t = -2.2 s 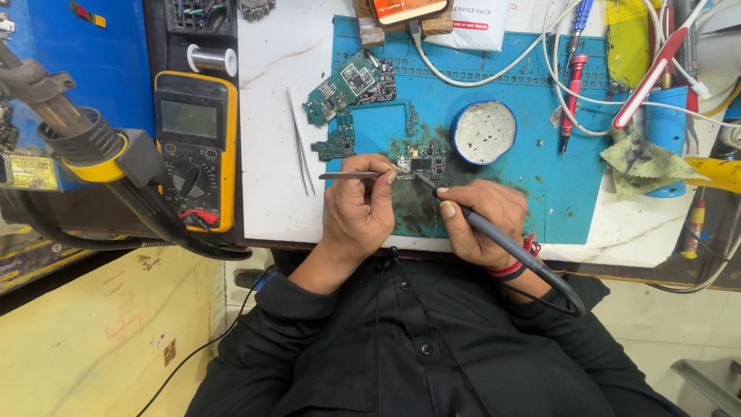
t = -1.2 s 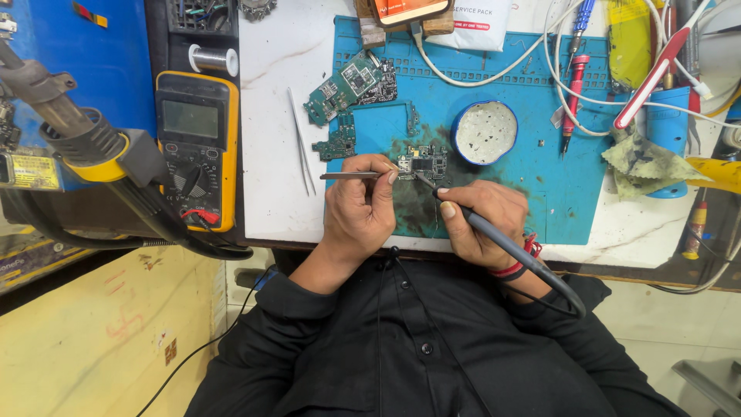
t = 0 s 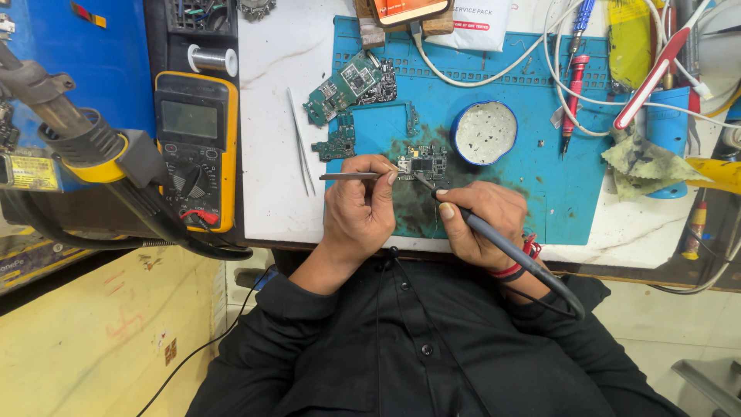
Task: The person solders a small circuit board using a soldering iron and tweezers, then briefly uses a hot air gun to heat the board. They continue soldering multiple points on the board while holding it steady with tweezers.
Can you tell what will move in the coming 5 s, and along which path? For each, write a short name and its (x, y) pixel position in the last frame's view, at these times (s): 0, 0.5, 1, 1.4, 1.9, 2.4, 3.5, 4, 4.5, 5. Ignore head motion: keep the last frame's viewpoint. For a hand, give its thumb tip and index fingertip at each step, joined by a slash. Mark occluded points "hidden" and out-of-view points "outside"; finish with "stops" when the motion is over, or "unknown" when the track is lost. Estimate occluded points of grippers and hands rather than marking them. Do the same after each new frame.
grey soldering iron: (483, 227) (483, 228) (483, 227) (505, 233) (456, 237) (498, 227) (483, 228) stops
metal tweezers: (361, 175) (361, 175) (361, 176) (362, 178) (366, 179) (366, 178) (373, 166) stops
left hand: (393, 172)/(383, 167) (393, 172)/(383, 167) (393, 173)/(383, 166) (396, 175)/(386, 168) (395, 176)/(387, 168) (401, 178)/(391, 167) (403, 164)/(393, 156) stops
right hand: (443, 200)/(445, 194) (443, 200)/(445, 194) (444, 199)/(447, 194) (470, 203)/(468, 196) (430, 204)/(428, 187) (468, 194)/(473, 172) (447, 198)/(456, 190) stops

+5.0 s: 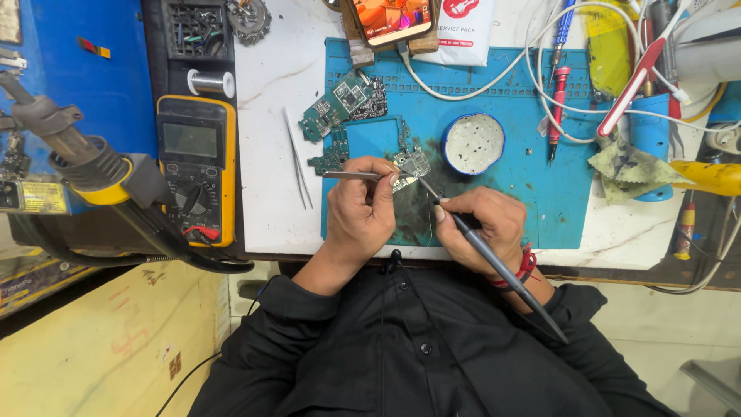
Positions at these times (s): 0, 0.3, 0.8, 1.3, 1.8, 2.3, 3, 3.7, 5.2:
grey soldering iron: (475, 239) (475, 238) (475, 239) (476, 240) (472, 240) (471, 239) (469, 241) (468, 240) (454, 253)
metal tweezers: (365, 176) (364, 175) (365, 176) (365, 176) (364, 177) (363, 176) (363, 177) (363, 177) (363, 196)
small green circuit board with wire: (409, 167) (409, 167) (409, 167) (409, 167) (409, 167) (409, 167) (409, 167) (409, 167) (404, 188)
left hand: (393, 174)/(385, 166) (393, 173)/(385, 167) (394, 175)/(386, 169) (393, 174)/(385, 168) (393, 175)/(385, 169) (393, 176)/(385, 170) (391, 176)/(383, 170) (392, 175)/(384, 169) (383, 196)/(382, 192)
right hand: (440, 210)/(446, 204) (440, 209)/(447, 203) (442, 209)/(449, 205) (440, 211)/(449, 206) (438, 210)/(447, 206) (436, 210)/(445, 206) (433, 209)/(443, 204) (433, 210)/(442, 204) (426, 214)/(427, 196)

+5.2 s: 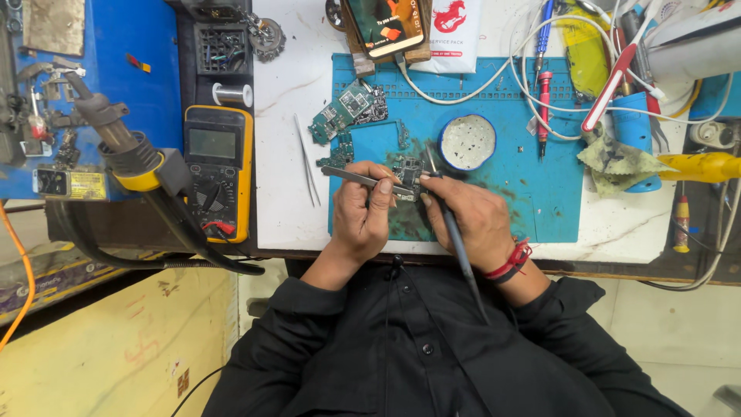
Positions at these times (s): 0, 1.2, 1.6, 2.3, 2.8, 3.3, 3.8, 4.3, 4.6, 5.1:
grey soldering iron: (454, 232) (469, 218) (469, 220) (490, 206) (489, 220) (475, 213) stops
metal tweezers: (367, 181) (363, 164) stops
left hand: (386, 181)/(385, 177) (389, 162)/(381, 156) stops
right hand: (426, 197)/(426, 179) (436, 191)/(441, 186) (436, 192)/(441, 189) (457, 182)/(476, 170) (451, 191)/(457, 188) (437, 186)/(443, 180) stops

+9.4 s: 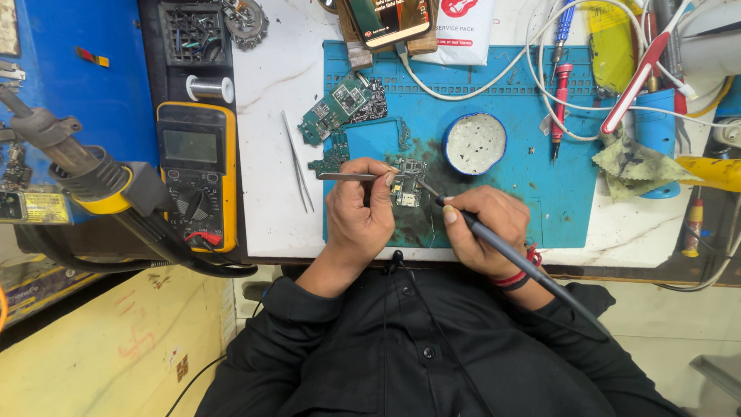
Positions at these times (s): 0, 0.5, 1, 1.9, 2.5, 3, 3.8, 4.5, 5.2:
grey soldering iron: (487, 234) (487, 233) (488, 231) (487, 231) (492, 233) (465, 240) (468, 234) (481, 231) (475, 231)
metal tweezers: (362, 176) (362, 177) (362, 177) (363, 177) (363, 177) (342, 184) (340, 177) (361, 173) (361, 172)
left hand: (391, 175)/(380, 172) (389, 174)/(380, 172) (389, 173)/(381, 171) (391, 174)/(380, 172) (389, 175)/(382, 170) (364, 180)/(358, 172) (367, 174)/(358, 165) (390, 170)/(381, 166) (391, 170)/(381, 169)
right hand: (448, 203)/(454, 201) (449, 202)/(455, 200) (449, 201)/(456, 197) (448, 200)/(456, 197) (453, 199)/(461, 195) (424, 211)/(439, 189) (431, 212)/(447, 170) (446, 201)/(453, 197) (441, 200)/(448, 195)

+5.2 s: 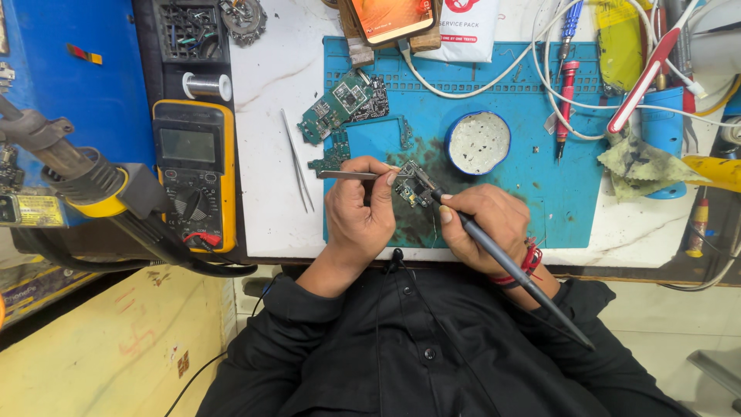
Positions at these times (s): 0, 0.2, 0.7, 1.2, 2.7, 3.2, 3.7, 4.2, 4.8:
grey soldering iron: (478, 235) (478, 235) (477, 236) (478, 238) (543, 217) (505, 233) (499, 231) (496, 232) (491, 234)
metal tweezers: (362, 175) (362, 176) (362, 176) (363, 176) (400, 183) (365, 188) stops
left hand: (393, 172)/(383, 171) (393, 173)/(382, 170) (393, 174)/(382, 173) (393, 173)/(383, 172) (424, 177)/(424, 170) (391, 181)/(389, 174) stops
right hand: (444, 203)/(452, 198) (444, 203)/(452, 198) (442, 205)/(449, 200) (444, 205)/(452, 200) (518, 197)/(525, 173) (461, 199)/(469, 200) (453, 198)/(461, 199) stops

